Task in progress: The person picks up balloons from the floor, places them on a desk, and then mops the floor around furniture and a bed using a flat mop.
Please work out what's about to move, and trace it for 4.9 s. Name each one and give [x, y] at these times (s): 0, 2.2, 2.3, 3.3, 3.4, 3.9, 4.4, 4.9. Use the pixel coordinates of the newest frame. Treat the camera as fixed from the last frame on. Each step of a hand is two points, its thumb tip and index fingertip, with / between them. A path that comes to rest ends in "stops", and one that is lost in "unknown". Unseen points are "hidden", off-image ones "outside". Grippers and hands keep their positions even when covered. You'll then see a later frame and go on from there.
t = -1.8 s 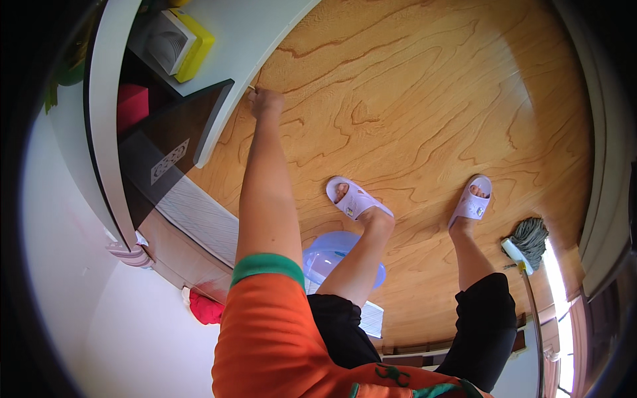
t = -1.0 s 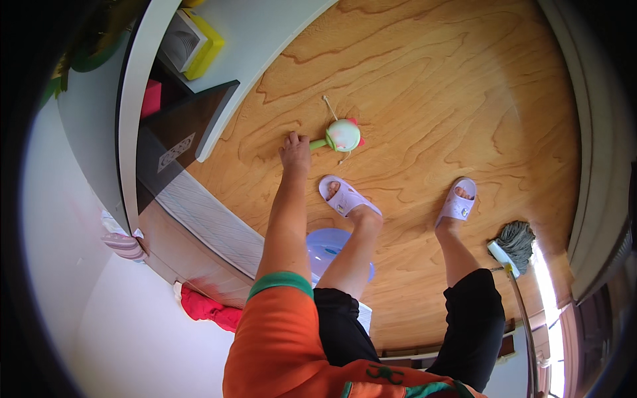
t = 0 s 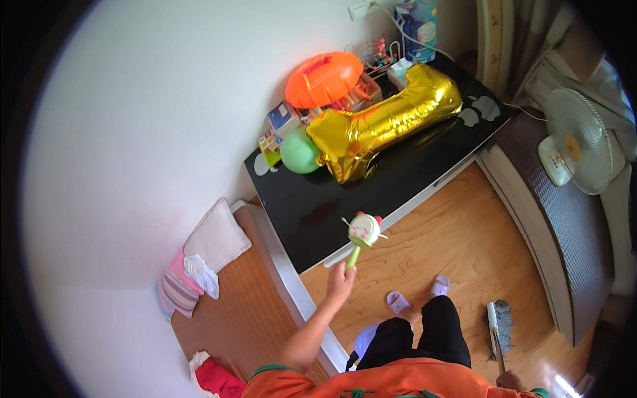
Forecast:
flat mop with gray strings and metal handle: [495, 327] [503, 326] [503, 328] outside outside outside outside outside
left hand: [354, 268]/[348, 268] [361, 264]/[362, 259] [364, 263]/[365, 259] [504, 359]/[505, 355] [508, 369]/[509, 366] outside outside outside
right hand: [497, 387]/[498, 387] [452, 375]/[449, 376] [450, 374]/[448, 376] outside outside outside outside outside

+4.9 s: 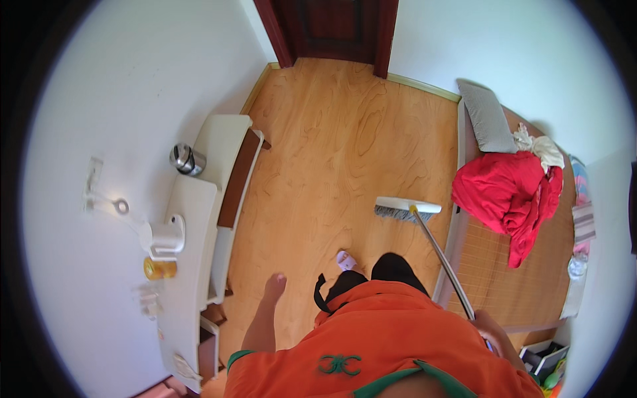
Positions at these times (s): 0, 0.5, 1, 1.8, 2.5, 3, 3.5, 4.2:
flat mop with gray strings and metal handle: [411, 207] [358, 102] [338, 73] [311, 58] [317, 37] [361, 68] [344, 52] [268, 53]
left hand: [284, 278]/[282, 277] [285, 210]/[284, 212] [366, 123]/[368, 136] [351, 98]/[351, 98] [343, 85]/[342, 85] [397, 135]/[395, 138] [392, 99]/[391, 98] [311, 80]/[310, 81]
right hand: [468, 324]/[471, 327] [432, 189]/[436, 190] [383, 124]/[389, 126] [378, 96]/[390, 98] [353, 80]/[362, 84] [386, 122]/[395, 125] [440, 89]/[442, 80] [368, 42]/[362, 34]

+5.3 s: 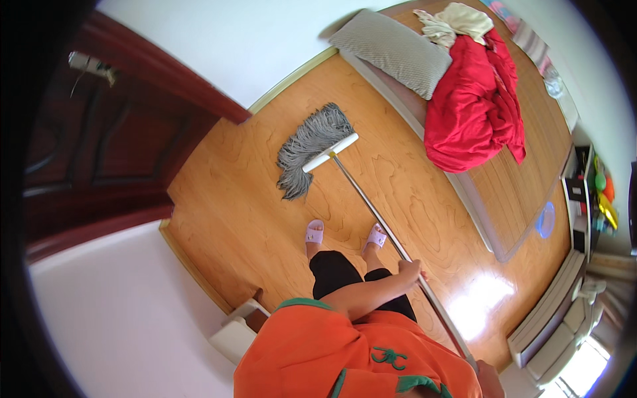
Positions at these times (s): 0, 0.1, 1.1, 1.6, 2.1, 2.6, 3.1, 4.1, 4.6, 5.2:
flat mop with gray strings and metal handle: [330, 152] [333, 137] [415, 158] [400, 130] [367, 91] [451, 201] [489, 289] [330, 190] [373, 251] [429, 299]
left hand: [418, 262]/[416, 266] [409, 255]/[408, 258] [436, 280]/[434, 281] [453, 245]/[453, 248] [385, 174]/[385, 175] [455, 279]/[457, 285] [487, 357]/[485, 358] [391, 233]/[391, 236] [423, 279]/[422, 278] [510, 329]/[509, 331]
right hand: [467, 371]/[476, 367] [447, 367]/[459, 364] [469, 386]/[473, 384] [501, 349]/[506, 349] [454, 282]/[459, 279] [488, 371]/[492, 367] outside [464, 321]/[467, 317] [481, 350]/[485, 346] [550, 371]/[553, 369]

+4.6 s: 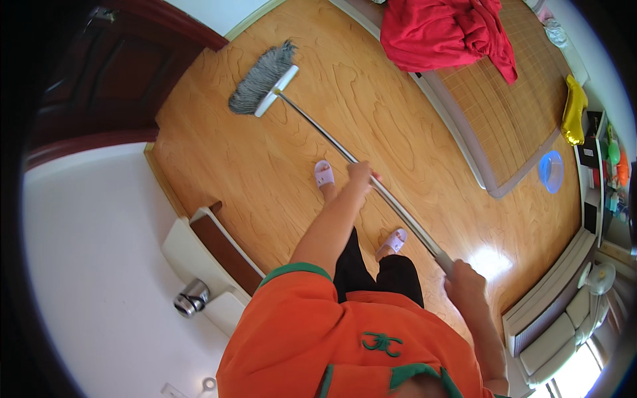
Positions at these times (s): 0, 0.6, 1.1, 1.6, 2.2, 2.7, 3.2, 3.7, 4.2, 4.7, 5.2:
flat mop with gray strings and metal handle: [276, 91] [378, 195] [277, 199] [236, 269] [259, 281] [374, 219] [476, 200] [385, 253] [326, 341] [378, 313] [346, 331]
left hand: [369, 165]/[368, 165] [503, 271]/[503, 274] [428, 207]/[429, 211] [336, 227]/[340, 230] [323, 255]/[325, 254] [460, 229]/[460, 233] [536, 260]/[533, 265] [510, 270]/[510, 273] [387, 299]/[391, 300] [458, 289]/[459, 290] [411, 294]/[414, 294]
right hand: [451, 277]/[457, 271] [561, 353]/[566, 350] [555, 279]/[559, 275] [494, 251]/[485, 248] [419, 278]/[422, 275] [553, 285]/[555, 285] [571, 349]/[576, 347] [588, 339]/[595, 330] [501, 320]/[494, 319] [548, 297]/[547, 291] [505, 287]/[502, 285]

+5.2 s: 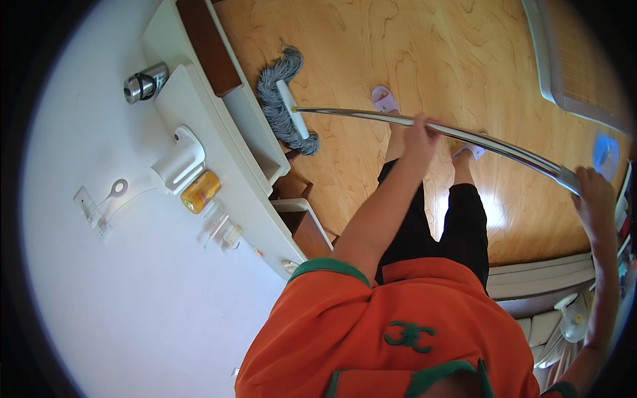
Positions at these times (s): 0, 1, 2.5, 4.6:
flat mop with gray strings and metal handle: [294, 108] [453, 69] [426, 42] [433, 253]
left hand: [425, 115]/[430, 118] [526, 154]/[525, 159] [553, 144]/[549, 147] [531, 263]/[530, 267]
right hand: [579, 187]/[581, 174] [584, 282]/[589, 282] [590, 339]/[595, 342] [541, 393]/outside

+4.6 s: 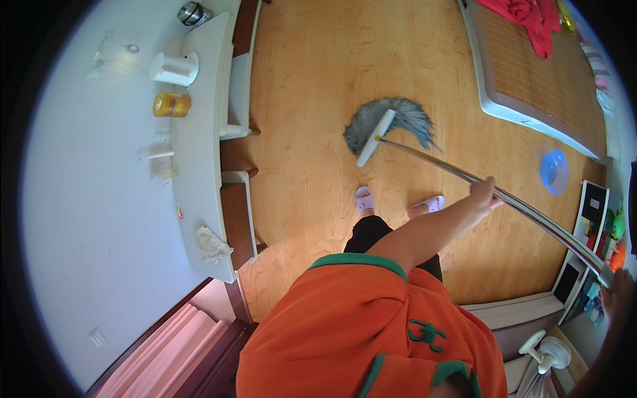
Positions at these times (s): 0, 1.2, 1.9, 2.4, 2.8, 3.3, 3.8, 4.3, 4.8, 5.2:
flat mop with gray strings and metal handle: [376, 137] [314, 205] [218, 154] [237, 170] [301, 220] [285, 216] [268, 198] [270, 182] [265, 185] [270, 188]
left hand: [492, 180]/[492, 185] [428, 224]/[429, 227] [273, 139]/[273, 141] [313, 140]/[314, 142] [395, 215]/[397, 217] [356, 227]/[356, 228] [323, 227]/[324, 229] [321, 217]/[322, 221] [334, 226]/[336, 229] [326, 221]/[327, 224]
right hand: [606, 288]/[617, 280] [562, 304]/[567, 299] [391, 127]/[379, 125] [477, 143]/[476, 128] [531, 242]/[535, 236] [460, 250]/[462, 243] [406, 266]/[411, 261] [395, 266]/[399, 264] [412, 266]/[415, 263] [405, 259]/[408, 255]

